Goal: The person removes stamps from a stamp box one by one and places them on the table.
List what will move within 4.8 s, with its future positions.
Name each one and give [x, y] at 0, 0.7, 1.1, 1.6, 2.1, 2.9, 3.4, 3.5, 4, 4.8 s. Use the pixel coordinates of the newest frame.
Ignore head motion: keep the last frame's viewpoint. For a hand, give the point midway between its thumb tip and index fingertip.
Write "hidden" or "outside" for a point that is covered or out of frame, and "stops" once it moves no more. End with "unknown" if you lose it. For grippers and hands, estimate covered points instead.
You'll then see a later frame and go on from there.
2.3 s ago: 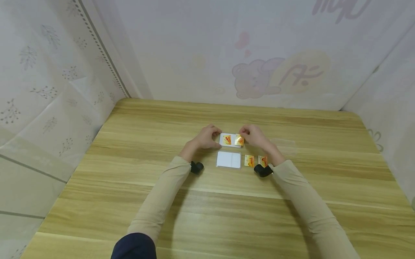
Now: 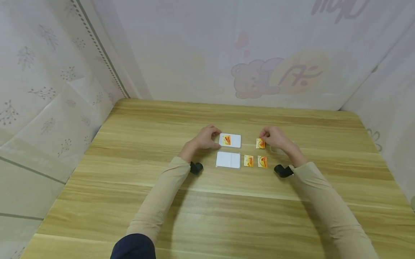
right hand: [257, 138] [258, 139] [258, 139] [252, 136] [241, 134] [224, 136] stops

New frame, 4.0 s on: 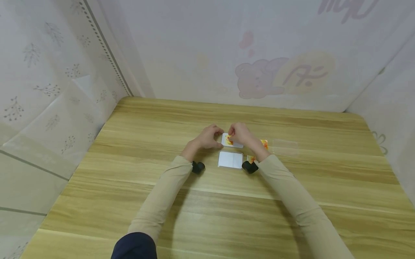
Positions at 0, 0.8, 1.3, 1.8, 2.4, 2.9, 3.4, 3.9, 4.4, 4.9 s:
yellow and orange stamp: [230, 140] [229, 140] [230, 140] [230, 139] [235, 139] [239, 138] [244, 139] [248, 139] [252, 141] [252, 143]
right hand: [225, 138] [225, 137] [225, 138] [227, 134] [232, 134] [237, 133] [241, 134] [246, 135] [249, 137] [249, 140]

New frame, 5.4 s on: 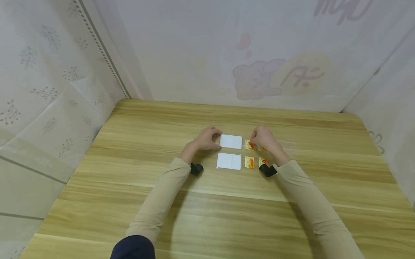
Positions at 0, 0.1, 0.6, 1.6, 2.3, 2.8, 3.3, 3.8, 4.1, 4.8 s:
left hand: [217, 142] [217, 141] [217, 140] [241, 136] [261, 140] [273, 144] [273, 146] [272, 148] [274, 146] [268, 142]
right hand: [248, 141] [248, 141] [252, 136] [270, 138] [282, 142] [286, 146] [287, 148] [288, 151] [288, 151] [283, 146]

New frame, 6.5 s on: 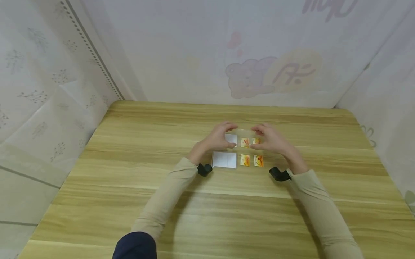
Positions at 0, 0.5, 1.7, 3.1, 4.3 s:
clear plastic box lid: [243, 138] [236, 138] [226, 139] [226, 140] hidden
left hand: [232, 136] [224, 136] [215, 137] [214, 139] unknown
right hand: [246, 138] [238, 138] [228, 140] [227, 142] unknown

